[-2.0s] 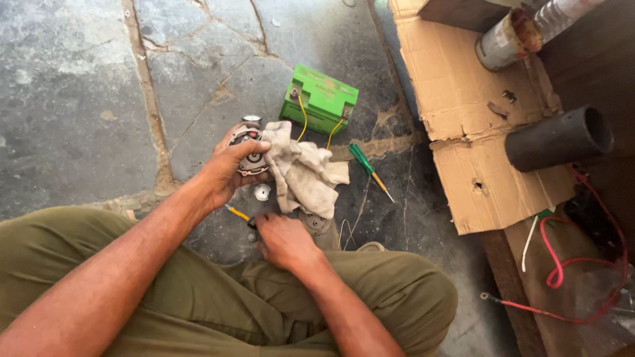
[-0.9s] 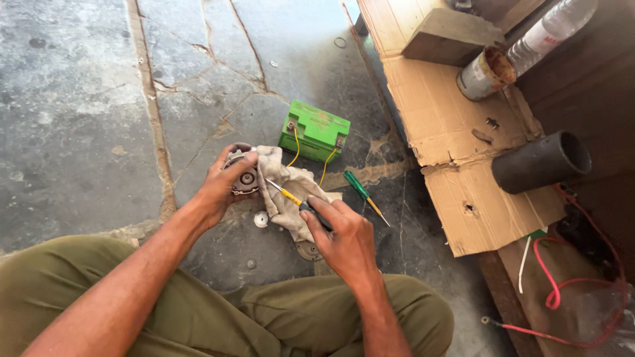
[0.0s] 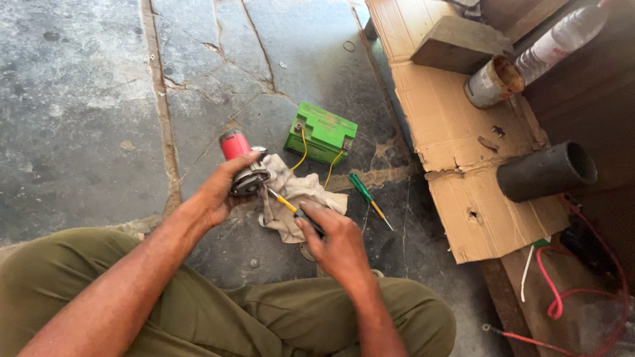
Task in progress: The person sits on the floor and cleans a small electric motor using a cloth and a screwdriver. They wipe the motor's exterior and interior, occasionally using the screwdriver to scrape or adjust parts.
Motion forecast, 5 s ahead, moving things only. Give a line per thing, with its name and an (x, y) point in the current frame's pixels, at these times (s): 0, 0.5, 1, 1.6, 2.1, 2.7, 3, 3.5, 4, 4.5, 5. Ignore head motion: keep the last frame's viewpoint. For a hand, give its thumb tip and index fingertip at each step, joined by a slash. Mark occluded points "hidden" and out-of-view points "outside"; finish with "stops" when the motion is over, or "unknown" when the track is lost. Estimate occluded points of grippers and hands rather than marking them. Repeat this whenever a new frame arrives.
small red electric motor: (244, 165) (241, 172) (250, 177) (236, 162) (236, 154) (234, 168) (227, 163) (229, 167) (241, 174) (233, 174) (234, 171)
dirty white cloth: (296, 198) (301, 193) (293, 200) (291, 191) (282, 200) (281, 197) (276, 194) (277, 196) (281, 204) (278, 201) (278, 208)
screwdriver shaft with yellow sleeve: (283, 201) (275, 191) (287, 209) (273, 184) (275, 188) (262, 203) (258, 195) (259, 196) (278, 212) (261, 208) (297, 208)
black screwdriver handle: (310, 222) (291, 213) (319, 222) (298, 207) (295, 210) (284, 229) (276, 219) (296, 223) (313, 226) (290, 230) (335, 224)
left hand: (253, 155)/(259, 163) (236, 152)/(252, 160) (258, 164)/(263, 179) (223, 142)/(242, 145) (223, 123)/(239, 136) (229, 141)/(241, 147) (216, 137)/(231, 141) (215, 144)/(236, 148) (234, 154)/(253, 164) (224, 142)/(229, 152) (220, 145)/(235, 150)
right hand: (300, 221)/(305, 206) (287, 223)/(288, 199) (304, 226)/(306, 211) (291, 204)/(289, 188) (299, 206)/(289, 193) (275, 226)/(274, 206) (270, 225)/(269, 205) (275, 228)/(271, 206) (299, 229)/(293, 218) (273, 227)/(276, 208) (321, 224)/(316, 210)

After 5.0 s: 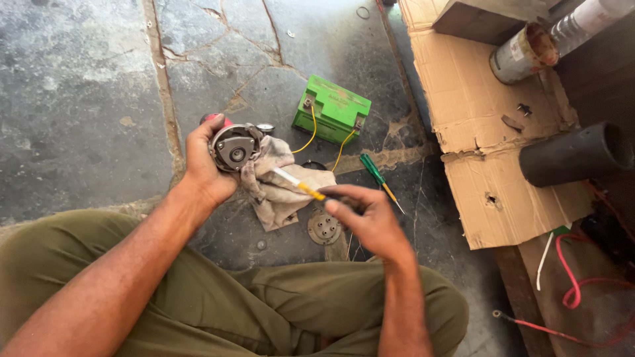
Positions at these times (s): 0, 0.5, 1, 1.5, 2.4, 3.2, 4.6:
dirty white cloth: (282, 185) (278, 183) (282, 179) (275, 179) (413, 177) (366, 205) (364, 199)
screwdriver shaft with yellow sleeve: (303, 186) (290, 185) (267, 196) (311, 179) (480, 189) (383, 155) (285, 207)
black screwdriver handle: (343, 204) (330, 203) (306, 211) (309, 211) (453, 204) (375, 197) (260, 185)
left hand: (220, 117)/(236, 123) (218, 115)/(243, 120) (222, 116)/(246, 126) (213, 114)/(243, 119) (223, 130)/(258, 127) (225, 137)/(252, 133) (211, 125)/(242, 121)
right hand: (328, 205)/(323, 190) (310, 206)/(306, 190) (287, 213)/(288, 198) (294, 199)/(299, 189) (444, 174)/(445, 173) (370, 172)/(370, 166) (276, 208)/(276, 197)

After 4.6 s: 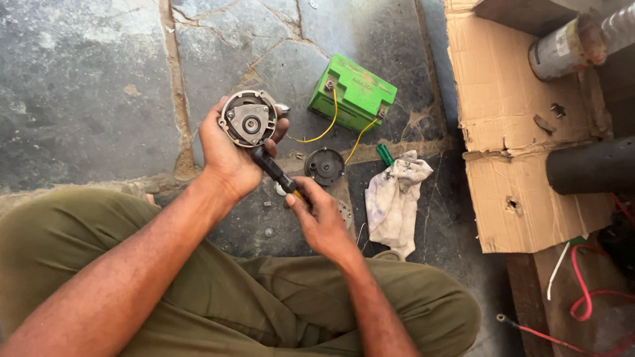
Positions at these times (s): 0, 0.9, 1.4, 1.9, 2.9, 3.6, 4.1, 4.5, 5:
small red electric motor: (248, 118) (215, 101) (243, 120) (267, 133) (269, 145) (274, 151) (274, 151) (272, 143) (271, 141)
screwdriver shaft with yellow sleeve: (299, 195) (334, 183) (346, 171) (315, 170) (294, 175) (296, 179) (303, 185) (378, 174) (320, 202)
black screwdriver handle: (273, 170) (250, 153) (284, 199) stops
left hand: (224, 101)/(259, 98) (187, 85)/(230, 77) (219, 101)/(260, 102) (251, 114)/(277, 116) (256, 118)/(284, 132) (262, 124)/(285, 138) (258, 122)/(290, 134) (256, 112)/(293, 125) (252, 112)/(290, 121)
right hand: (289, 196)/(289, 184) (330, 195)/(336, 198) (369, 162)/(358, 166) (316, 179)/(320, 166) (297, 188)/(302, 182) (298, 190)/(305, 191) (307, 193)/(308, 173) (365, 185)/(350, 157) (303, 189)/(307, 174)

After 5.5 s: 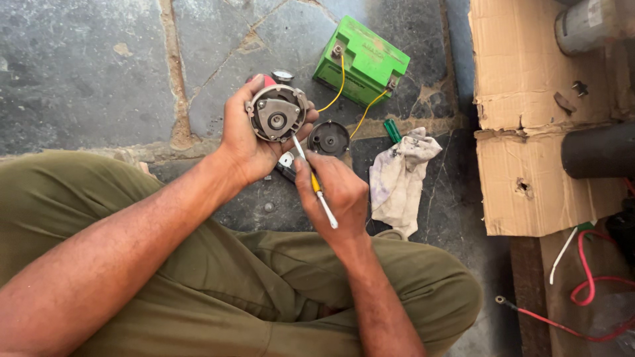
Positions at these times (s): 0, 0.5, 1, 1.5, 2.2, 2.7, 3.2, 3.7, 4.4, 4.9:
right hand: (301, 162)/(307, 154) (295, 162)/(303, 150) (295, 165)/(301, 154) (301, 158)/(305, 158) (300, 158)/(307, 165) (301, 159)/(307, 160) (299, 160)/(306, 161) stops

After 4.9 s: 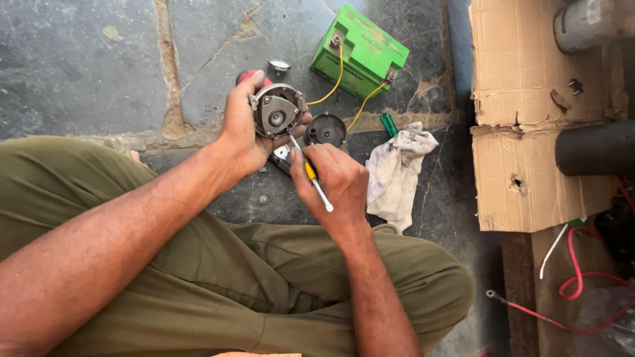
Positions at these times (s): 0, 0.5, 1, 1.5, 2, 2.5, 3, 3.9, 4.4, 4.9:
small red electric motor: (277, 108) (276, 108) (279, 109) (282, 110) (281, 112) (282, 111) (282, 110) (286, 78) (286, 83) (275, 96)
screwdriver shaft with yellow sleeve: (310, 171) (309, 170) (312, 171) (340, 159) (339, 160) (345, 161) (343, 164) (388, 140) (371, 129) (384, 152)
left hand: (258, 72)/(296, 94) (258, 72)/(296, 94) (263, 71)/(297, 96) (269, 74)/(304, 103) (270, 74)/(305, 104) (267, 72)/(306, 100) (266, 71)/(305, 98) (301, 89)/(293, 60) (299, 93)/(295, 59) (257, 58)/(295, 83)
right hand: (295, 153)/(304, 156) (292, 154)/(305, 159) (298, 147)/(309, 158) (315, 138)/(311, 157) (316, 140)/(311, 162) (320, 139)/(312, 159) (316, 142)/(312, 160) (387, 139)/(400, 114) (371, 148)/(374, 123) (387, 129)/(371, 123)

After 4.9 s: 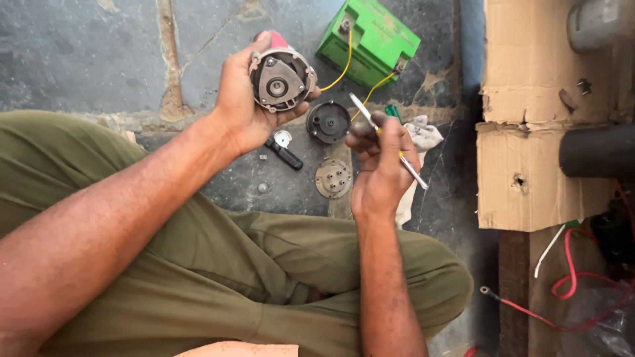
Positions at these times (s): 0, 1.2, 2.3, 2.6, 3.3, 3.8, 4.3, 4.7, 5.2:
small red electric motor: (281, 77) (286, 79) (280, 74) (280, 74) (281, 73) (276, 72) (299, 98) (300, 115) (295, 107)
dirty white cloth: (421, 149) (421, 149) (421, 149) (421, 149) (421, 149) (421, 149) (383, 177) (370, 178) (312, 182)
screwdriver shaft with yellow sleeve: (391, 144) (308, 160) (340, 151) (326, 152) (324, 150) (426, 154) (411, 153) (386, 152) (362, 140)
left hand: (264, 34)/(303, 65) (274, 43)/(310, 67) (238, 29)/(301, 58) (249, 35)/(300, 59) (258, 52)/(300, 59) (256, 40)/(256, 44) (281, 39)/(319, 82) (292, 70)/(318, 106) (277, 66)/(311, 97)
right hand: (396, 119)/(379, 112) (294, 142)/(301, 126) (319, 126)/(321, 115) (304, 130)/(308, 118) (306, 129)/(312, 115) (421, 134)/(414, 147) (412, 136)/(403, 150) (390, 129)/(376, 150) (374, 124)/(349, 130)

